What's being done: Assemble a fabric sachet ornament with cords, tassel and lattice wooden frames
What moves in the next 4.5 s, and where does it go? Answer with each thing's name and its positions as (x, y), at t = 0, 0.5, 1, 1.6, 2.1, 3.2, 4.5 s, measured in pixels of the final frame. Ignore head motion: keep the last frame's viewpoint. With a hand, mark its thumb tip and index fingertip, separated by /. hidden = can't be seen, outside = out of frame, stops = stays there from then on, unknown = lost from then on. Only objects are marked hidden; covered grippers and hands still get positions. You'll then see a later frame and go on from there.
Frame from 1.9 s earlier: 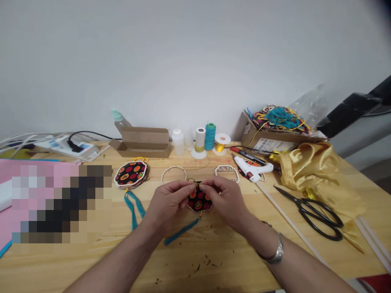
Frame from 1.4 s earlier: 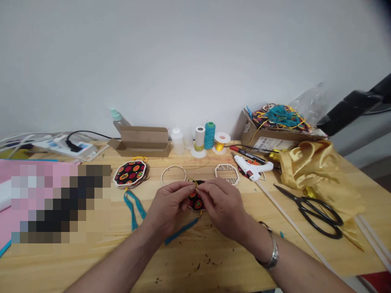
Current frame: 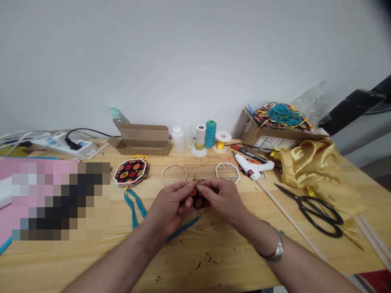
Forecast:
short yellow cord loop: (195, 181) (197, 182) (197, 182) (196, 183) (196, 187) (200, 187) (205, 205)
left hand: (197, 183)/(199, 188) (199, 184)/(202, 190) (197, 183)/(198, 192) (196, 183)/(198, 190) (198, 185)/(198, 196) (201, 186)/(202, 181) (209, 204)/(209, 208)
right hand: (198, 186)/(195, 190) (195, 191)/(195, 198) (198, 190)/(199, 194) (201, 188)/(202, 192) (202, 188)/(196, 188) (200, 186)/(202, 193) (203, 198)/(199, 201)

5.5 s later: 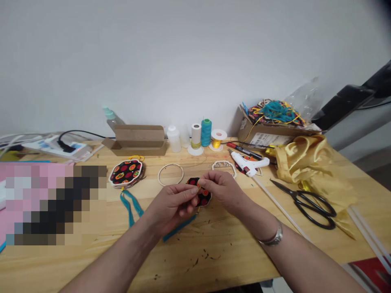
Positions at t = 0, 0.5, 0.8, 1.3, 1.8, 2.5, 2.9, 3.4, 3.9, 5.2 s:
short yellow cord loop: (199, 189) (199, 187) (197, 184) (181, 178) (173, 191) (176, 188) (178, 191) (179, 186) (187, 188) (197, 185)
left hand: (199, 189)/(200, 195) (198, 188)/(201, 191) (198, 187)/(202, 187) (181, 174)/(183, 176) (171, 168)/(168, 172) (176, 171)/(176, 173) (178, 173)/(177, 174) (177, 172)/(179, 174) (186, 176)/(189, 179) (196, 186)/(199, 189)
right hand: (197, 181)/(202, 189) (198, 181)/(201, 187) (198, 181)/(201, 187) (208, 175)/(203, 173) (182, 210)/(178, 214) (179, 216)/(187, 223) (186, 209)/(193, 218) (185, 209)/(189, 217) (192, 190)/(195, 195) (194, 185)/(200, 188)

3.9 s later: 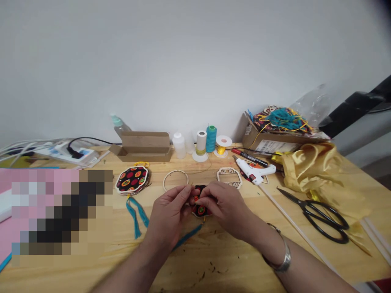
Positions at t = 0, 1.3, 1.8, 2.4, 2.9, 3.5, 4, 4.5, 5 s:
short yellow cord loop: (194, 198) (204, 195) (203, 192) (204, 197) (182, 200) (191, 187) (193, 188) (190, 186) (188, 182)
wooden lattice frame: (229, 177) (229, 177) (229, 177) (229, 177) (229, 177) (228, 178) (230, 174) (224, 167) (226, 168)
left hand: (193, 186)/(196, 188) (203, 196)/(206, 199) (203, 195)/(204, 200) (207, 200)/(209, 207) (199, 202)/(204, 200) (192, 186)/(193, 186) (194, 187)/(196, 189) (191, 186)/(194, 187) (188, 184)/(192, 184)
right hand: (199, 199)/(202, 204) (201, 195)/(207, 198) (204, 193)/(201, 186) (206, 191)/(206, 197) (207, 187)/(209, 196) (241, 189)/(237, 189) (235, 181)/(230, 182) (227, 173)/(225, 174) (222, 189)/(216, 188)

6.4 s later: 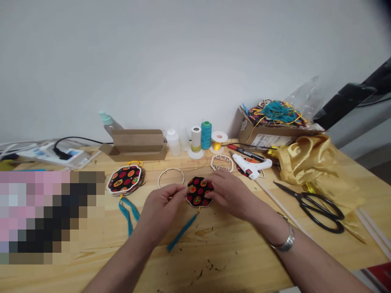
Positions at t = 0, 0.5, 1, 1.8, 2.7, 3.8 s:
short yellow cord loop: (185, 189) (192, 188) (199, 190) (194, 191) (187, 190) (191, 186)
left hand: (190, 189)/(194, 191) (195, 188)/(194, 203) (200, 190)/(205, 196) (196, 191)/(198, 198) (190, 189)/(192, 199) (193, 187)/(196, 192)
right hand: (207, 194)/(202, 188) (209, 204)/(214, 184) (207, 207)/(211, 187) (209, 203)/(217, 184) (210, 197)/(217, 182) (205, 202)/(212, 185)

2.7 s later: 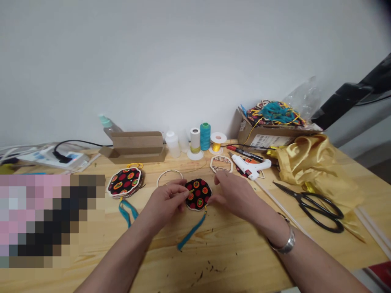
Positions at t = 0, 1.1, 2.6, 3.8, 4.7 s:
short yellow cord loop: (187, 191) (191, 187) (184, 193) (180, 187) (188, 190)
right hand: (210, 198)/(217, 184) (205, 203)/(211, 186) (221, 183)/(213, 181) (209, 194)/(205, 175) (211, 192)/(210, 194)

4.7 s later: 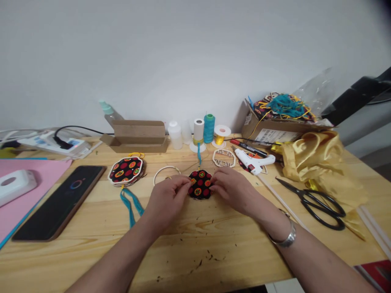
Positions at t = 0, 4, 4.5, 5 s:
short yellow cord loop: (190, 181) hidden hidden (175, 190)

